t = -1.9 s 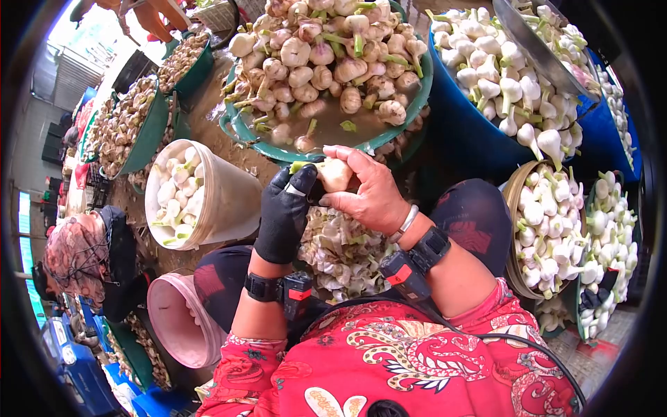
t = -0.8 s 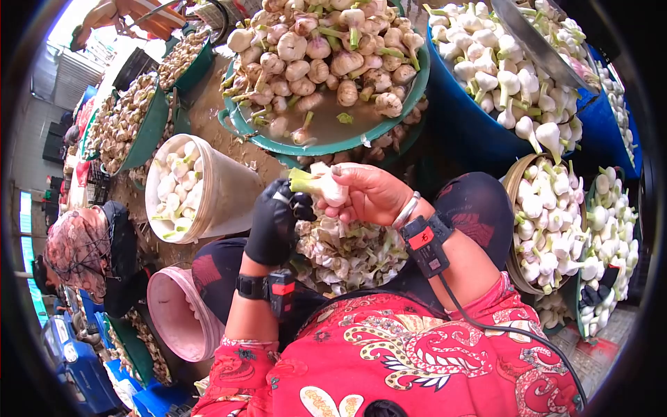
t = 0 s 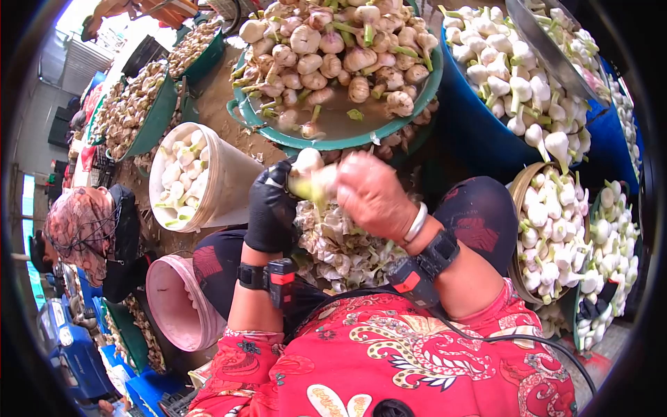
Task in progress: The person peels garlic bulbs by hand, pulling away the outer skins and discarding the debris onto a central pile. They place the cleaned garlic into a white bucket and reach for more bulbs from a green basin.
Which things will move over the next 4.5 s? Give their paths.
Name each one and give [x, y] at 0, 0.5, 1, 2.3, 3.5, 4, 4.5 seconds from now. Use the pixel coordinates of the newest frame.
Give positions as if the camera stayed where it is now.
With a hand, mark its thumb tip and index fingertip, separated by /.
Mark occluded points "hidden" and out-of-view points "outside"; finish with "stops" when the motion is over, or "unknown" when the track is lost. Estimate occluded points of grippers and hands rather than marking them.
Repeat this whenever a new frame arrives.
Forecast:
garlic bulb with green stem: [308, 163] [317, 168] [285, 169] hidden hidden hidden hidden
garlic bulb with green stem: [311, 129] [311, 129] [311, 129] [337, 162] [333, 176] [337, 179] [291, 172]
left hand: [297, 175]/[307, 171] [299, 179]/[311, 169] [261, 182]/[265, 168] [322, 162]/[329, 144] [317, 180]/[324, 179] [304, 190]/[310, 176] [291, 183]/[287, 159]
right hand: [342, 190]/[336, 182] [335, 171]/[346, 173] [329, 158]/[332, 162] [329, 170]/[330, 133] [342, 166]/[326, 157] [346, 165]/[326, 176] [337, 228]/[333, 223]

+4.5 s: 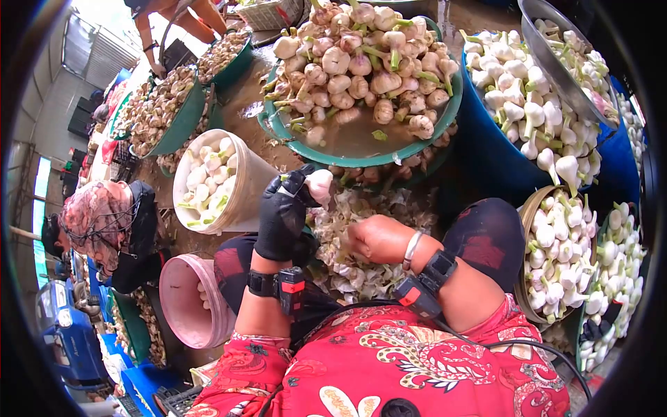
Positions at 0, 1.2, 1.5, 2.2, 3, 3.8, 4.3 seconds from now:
garlic bulb with green stem: hidden hidden hidden [364, 178] [367, 189] [347, 170] [340, 194]
left hand: [320, 194]/[318, 172] [366, 151]/[363, 137] [381, 137]/[380, 128] [343, 172]/[350, 168] [353, 191]/[354, 188] [295, 192]/[300, 182] [350, 207]/[353, 196]
right hand: [357, 240]/[354, 235] [384, 198]/[381, 198] [397, 176]/[398, 167] [365, 173]/[359, 159] [366, 193]/[360, 169] [380, 175]/[384, 175] [369, 187]/[369, 190]

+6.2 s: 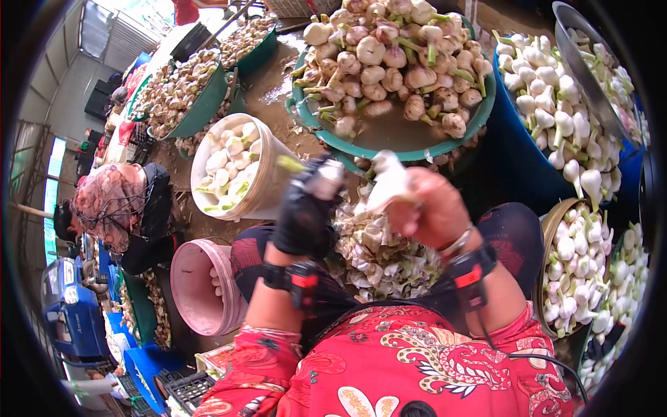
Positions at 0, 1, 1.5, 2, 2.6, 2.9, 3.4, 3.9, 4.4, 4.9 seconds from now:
garlic bulb with long green stem: [414, 107] [406, 121] [397, 182] [403, 180] [403, 181] [398, 186] [410, 181] [398, 192] [398, 190] [399, 209]
left hand: [323, 177]/[330, 163] [401, 126]/[407, 107] [376, 170]/[379, 154] [375, 177]/[381, 177] [370, 175]/[380, 169] [374, 182]/[380, 178] [387, 185]/[392, 174] [374, 190]/[378, 179] [382, 189]/[387, 169] [377, 196]/[380, 186]
right hand: [413, 185]/[395, 196] [427, 163]/[426, 158] [390, 192]/[393, 158] [398, 188]/[400, 159] [399, 182]/[396, 160] [396, 185]/[397, 161] [410, 177]/[411, 155] [411, 176]/[398, 161] [413, 173]/[399, 154] [402, 185]/[378, 206]

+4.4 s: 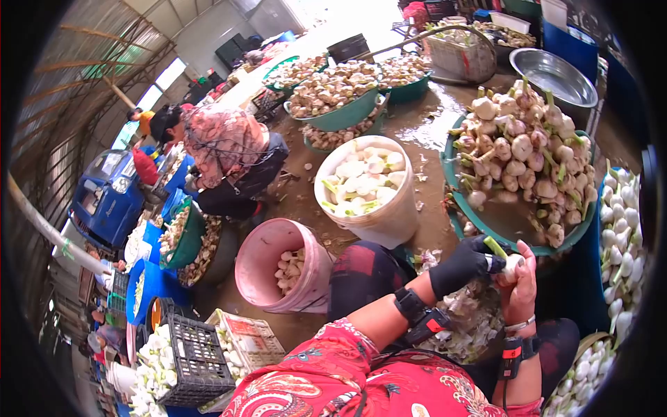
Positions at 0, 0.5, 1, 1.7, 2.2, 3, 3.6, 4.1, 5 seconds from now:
garlic bulb with long green stem: [511, 268] [500, 283] [499, 284] [474, 236] [487, 243] [434, 202] hidden hidden hidden
garlic bulb with short stem: [554, 235] [554, 235] [554, 235] [554, 235] [554, 235] [554, 235] [554, 235] [533, 238] [496, 259]
left hand: [501, 262]/[508, 249] [491, 266]/[496, 260] [484, 276]/[496, 259] [459, 240]/[470, 228] [469, 243]/[484, 228] [421, 197]/[424, 193] [546, 238]/[560, 224] [548, 246]/[552, 226] [500, 249]/[508, 247]
right hand: [525, 261]/[519, 242] [511, 266]/[489, 274] [509, 268]/[495, 260] [482, 289]/[484, 290] [497, 273]/[514, 245] [505, 260]/[505, 269] [547, 254]/[548, 252] [555, 244]/[554, 235] [521, 260]/[517, 244]

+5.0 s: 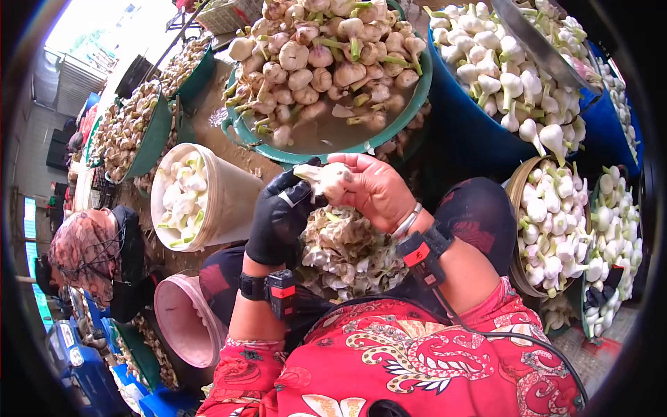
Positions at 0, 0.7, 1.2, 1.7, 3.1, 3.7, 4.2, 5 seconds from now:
small garlic bulb with stem: [375, 121] [375, 121] [375, 121] [375, 121] [375, 121] [381, 115] [342, 148] [302, 205]
left hand: [307, 182]/[320, 170] [313, 195]/[316, 186] [322, 196]/[326, 186] [297, 198]/[297, 172] [281, 165]/[285, 151] [368, 126]/[362, 122] [324, 155]/[330, 150] [277, 206]/[293, 201]
right hand: [343, 175]/[331, 158] [346, 163]/[326, 170] [340, 175]/[331, 168] [334, 179]/[324, 169] [369, 147]/[368, 146] [386, 138]/[384, 135] [342, 165]/[342, 130] [306, 211]/[305, 185]

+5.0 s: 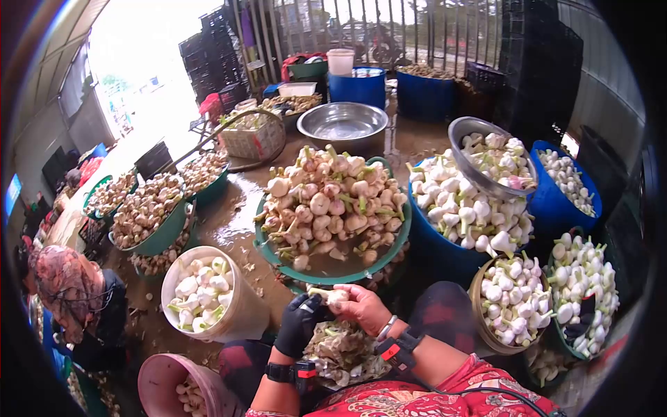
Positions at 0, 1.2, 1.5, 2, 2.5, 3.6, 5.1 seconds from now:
small garlic bulb with stem: [336, 299] [315, 317] [333, 339] [343, 335] [311, 317] hidden hidden
left hand: [317, 300]/[325, 299] [305, 320]/[309, 319] [319, 330]/[323, 322] [325, 327]/[331, 322] [310, 324]/[309, 307] [336, 257]/[332, 246] [332, 287]/[336, 289]
right hand: [337, 303]/[333, 290] [320, 310]/[311, 305] [331, 325]/[323, 342] [343, 317]/[337, 318] [344, 337]/[342, 322] [359, 300]/[353, 295] [347, 285]/[343, 272]

